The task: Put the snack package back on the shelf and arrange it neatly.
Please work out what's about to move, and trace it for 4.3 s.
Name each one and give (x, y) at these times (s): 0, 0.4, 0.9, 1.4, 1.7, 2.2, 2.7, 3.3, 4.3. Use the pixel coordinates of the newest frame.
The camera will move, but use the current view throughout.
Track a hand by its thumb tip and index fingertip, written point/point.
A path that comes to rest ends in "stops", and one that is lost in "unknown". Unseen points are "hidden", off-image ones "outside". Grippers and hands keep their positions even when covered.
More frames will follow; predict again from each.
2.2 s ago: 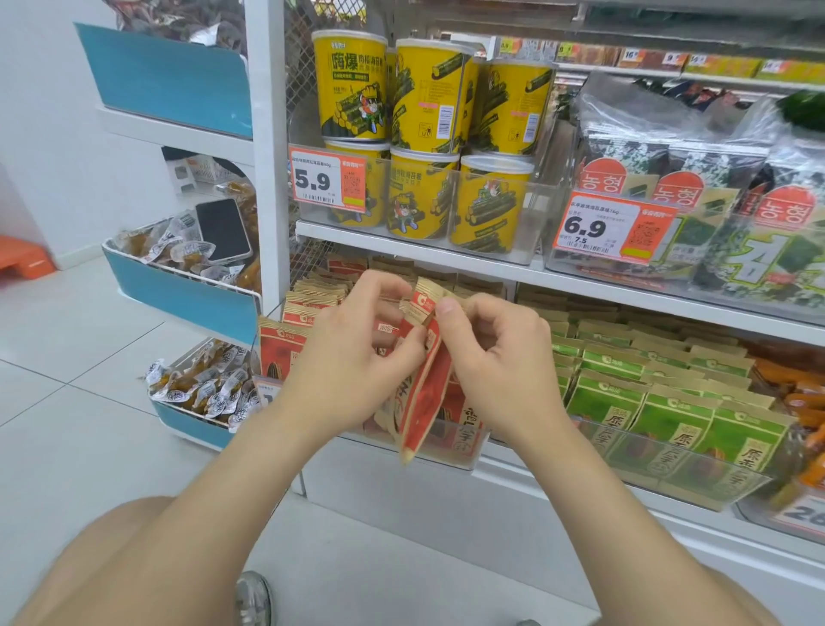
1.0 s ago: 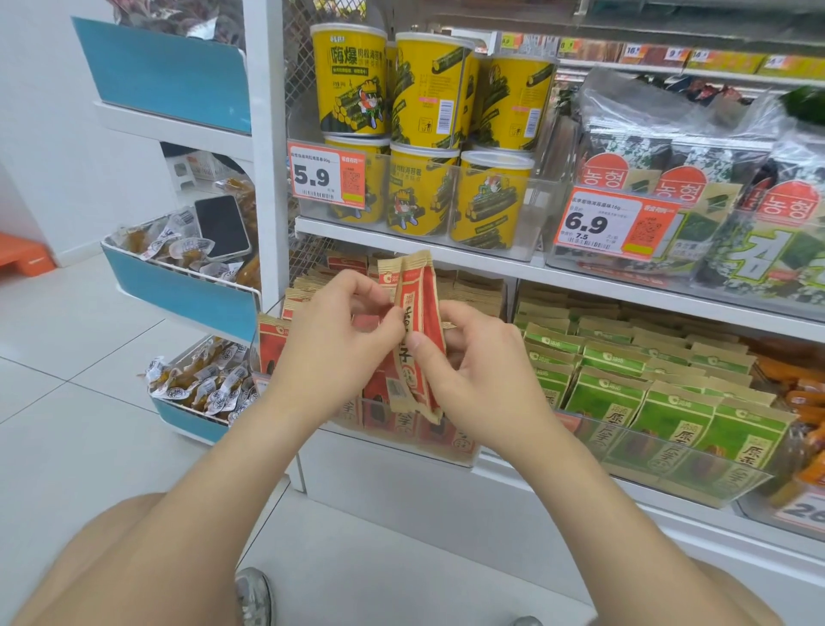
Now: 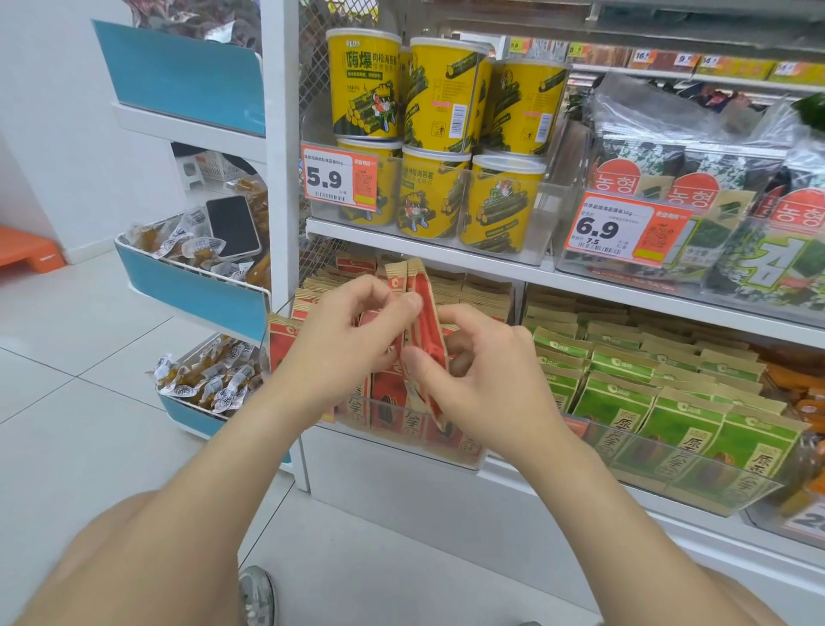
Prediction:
red sunflower seed packet: (423, 338) (420, 355) (426, 356) (434, 307) (445, 294) (441, 267) (439, 267) (454, 279) (417, 280)
left hand: (416, 298)/(402, 321) (422, 300)/(415, 320) (423, 305)/(417, 321) (431, 305)/(411, 305) (445, 331)/(429, 296) (423, 337)/(429, 272) (408, 335)/(421, 269) (411, 327)/(420, 279) (412, 300)/(408, 298)
right hand: (410, 347)/(415, 321) (427, 333)/(423, 330) (433, 331)/(431, 334) (440, 312)/(450, 320) (449, 294)/(455, 321) (437, 304)/(432, 337) (440, 299)/(431, 329) (422, 345)/(420, 351) (394, 354)/(440, 338)

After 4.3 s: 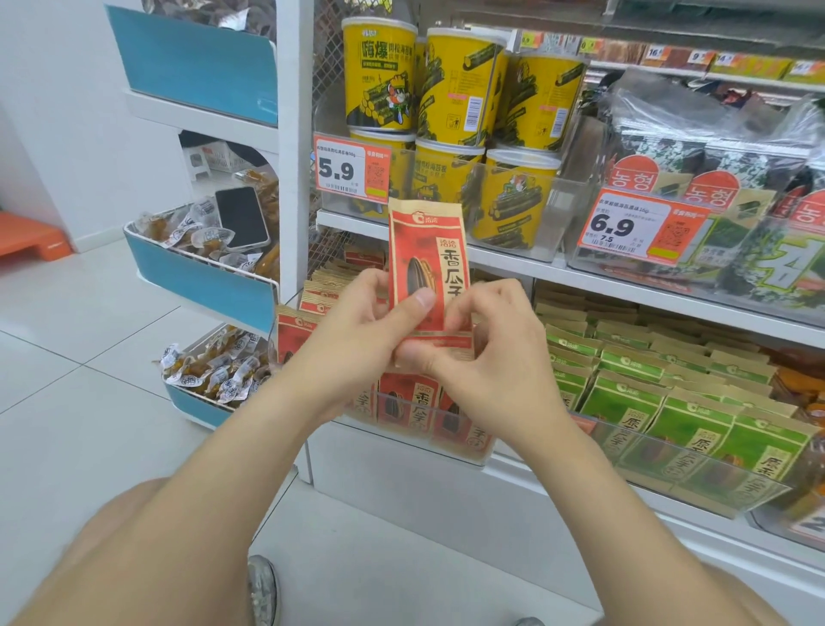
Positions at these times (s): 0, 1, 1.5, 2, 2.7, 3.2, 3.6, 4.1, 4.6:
red sunflower seed packet: (431, 274) (435, 282) (447, 271) (470, 296) (429, 365) (433, 348) (463, 260) (383, 280) (364, 311)
left hand: (425, 294)/(420, 292) (409, 281)/(436, 310) (419, 322)/(442, 292) (421, 376)/(464, 311) (411, 273)/(442, 302) (417, 278)/(417, 277) (342, 316)/(376, 287) (352, 344)/(372, 319) (347, 343)/(364, 323)
right hand: (406, 348)/(453, 333) (438, 365)/(435, 299) (452, 357)/(451, 282) (483, 284)/(469, 281) (477, 285)/(455, 325) (448, 304)/(443, 302) (484, 256)/(505, 257) (403, 273)/(401, 258) (383, 306)/(391, 327)

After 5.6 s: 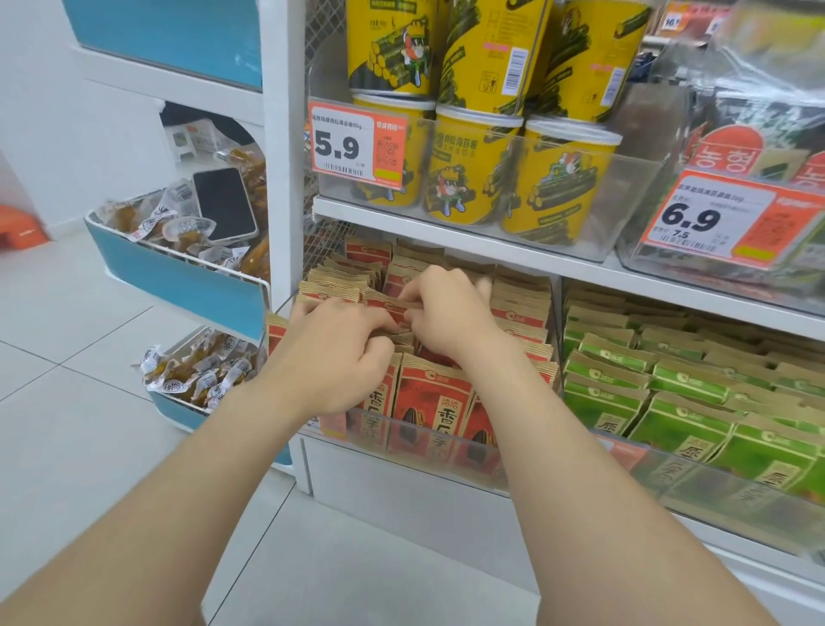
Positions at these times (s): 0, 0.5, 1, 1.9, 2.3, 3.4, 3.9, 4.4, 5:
red sunflower seed packet: (392, 311) (473, 234) (496, 363) (481, 379) (482, 384) (483, 394) (486, 396) (465, 373) (502, 355)
left hand: (381, 330)/(401, 336) (351, 315)/(379, 300) (460, 301)/(459, 293) (513, 290)/(489, 322) (500, 309)/(489, 310) (494, 323)/(523, 327) (498, 313)/(503, 337) (464, 279)/(470, 301) (488, 327)/(484, 330)
right hand: (412, 310)/(398, 297) (526, 218)/(530, 211) (536, 273)/(527, 285) (501, 316)/(480, 318) (510, 316)/(484, 303) (518, 311)/(496, 315) (527, 324)/(514, 338) (472, 355)/(487, 357) (514, 317)/(503, 339)

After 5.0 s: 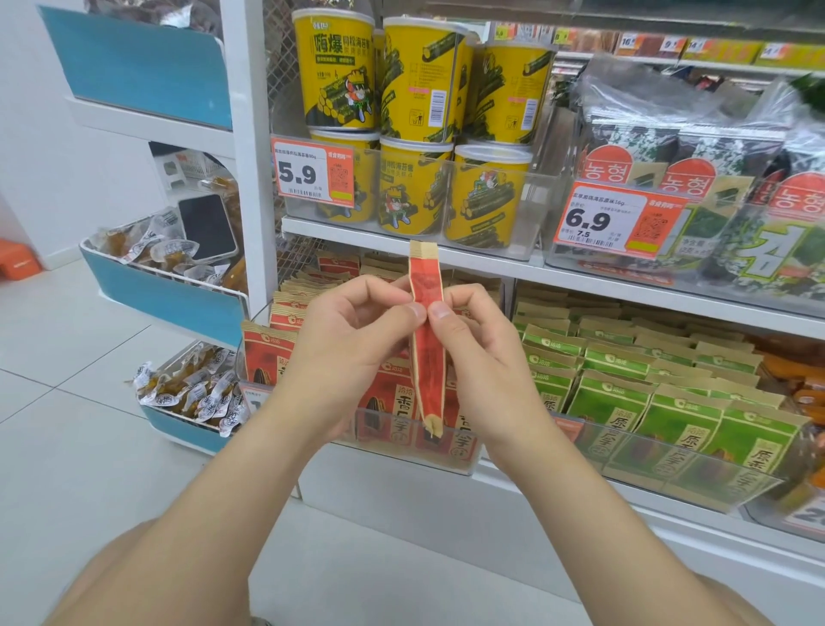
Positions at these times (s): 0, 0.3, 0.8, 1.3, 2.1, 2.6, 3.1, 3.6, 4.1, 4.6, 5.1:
red sunflower seed packet: (428, 338) (426, 337) (428, 306) (437, 304) (443, 275) (444, 274) (428, 284) (434, 295) (397, 335) (402, 366) (419, 353)
left hand: (418, 317)/(411, 318) (414, 314)/(413, 314) (406, 304)/(409, 307) (410, 330)/(422, 296) (418, 337)/(404, 352) (414, 333)/(426, 344) (409, 323)/(410, 317) (408, 323)/(441, 308) (362, 280)/(403, 290) (380, 289)/(412, 308) (400, 292)/(416, 310)
right hand: (436, 306)/(427, 324) (435, 307)/(427, 327) (419, 315)/(437, 340) (441, 317)/(446, 333) (448, 314)/(442, 329) (439, 328)/(434, 349) (424, 352)/(427, 369) (402, 362)/(459, 271) (406, 337)/(414, 320) (438, 313)/(421, 325) (461, 295)/(431, 327)

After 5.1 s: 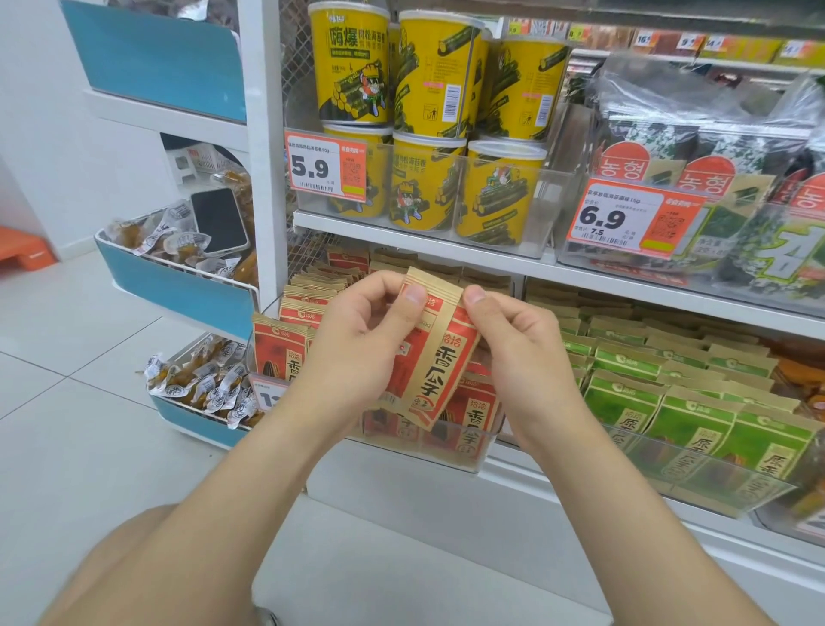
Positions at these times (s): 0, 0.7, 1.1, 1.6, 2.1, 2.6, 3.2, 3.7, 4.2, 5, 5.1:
red sunflower seed packet: (429, 348) (440, 359) (413, 355) (436, 359) (440, 369) (439, 366) (419, 368) (423, 367) (411, 335) (463, 309) (447, 302)
left hand: (411, 286)/(426, 305) (433, 300)/(443, 310) (398, 281)/(382, 268) (429, 310)/(409, 295) (420, 311)/(426, 314) (458, 335)/(454, 290) (437, 306)/(442, 310) (435, 312)/(439, 316) (398, 267)/(405, 275) (461, 322)/(463, 279) (453, 306)/(446, 273)
right hand: (473, 291)/(441, 322) (463, 291)/(438, 327) (457, 310)/(434, 321) (456, 307)/(448, 311) (459, 303)/(443, 313) (469, 293)/(456, 295) (461, 299)/(449, 303) (458, 302)/(449, 317) (420, 316)/(416, 309) (477, 285)/(474, 315) (451, 300)/(462, 317)

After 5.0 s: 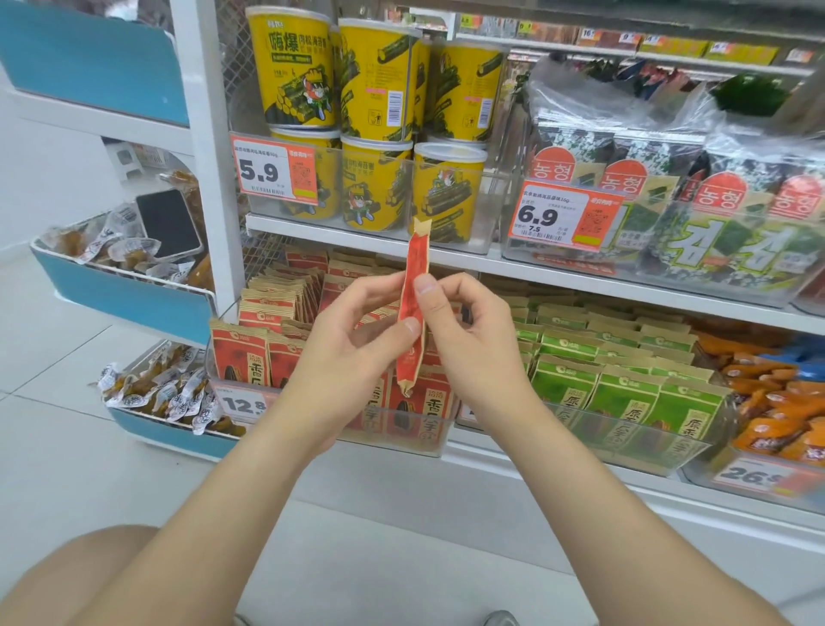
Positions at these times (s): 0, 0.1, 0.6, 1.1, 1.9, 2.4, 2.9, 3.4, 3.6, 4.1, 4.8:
red sunflower seed packet: (412, 307) (397, 302) (375, 288) (364, 299) (389, 303) (356, 334) (394, 341) (392, 357) (396, 355) (409, 344) (342, 263)
left hand: (411, 320)/(411, 279) (402, 305)/(395, 274) (373, 335)/(371, 299) (349, 352)/(358, 353) (366, 361)/(382, 370) (357, 370)/(371, 337) (341, 359)/(357, 347) (360, 406)/(363, 362) (367, 432)/(366, 361) (347, 392)/(362, 353) (297, 323)/(311, 318)
right hand: (423, 284)/(424, 312) (400, 300)/(412, 315) (386, 320)/(383, 351) (370, 365)/(374, 386) (395, 357)/(401, 379) (351, 423)/(381, 412) (368, 369)/(448, 276) (379, 337)/(447, 307) (383, 337)/(455, 305) (412, 321)/(475, 298) (358, 249)/(354, 256)

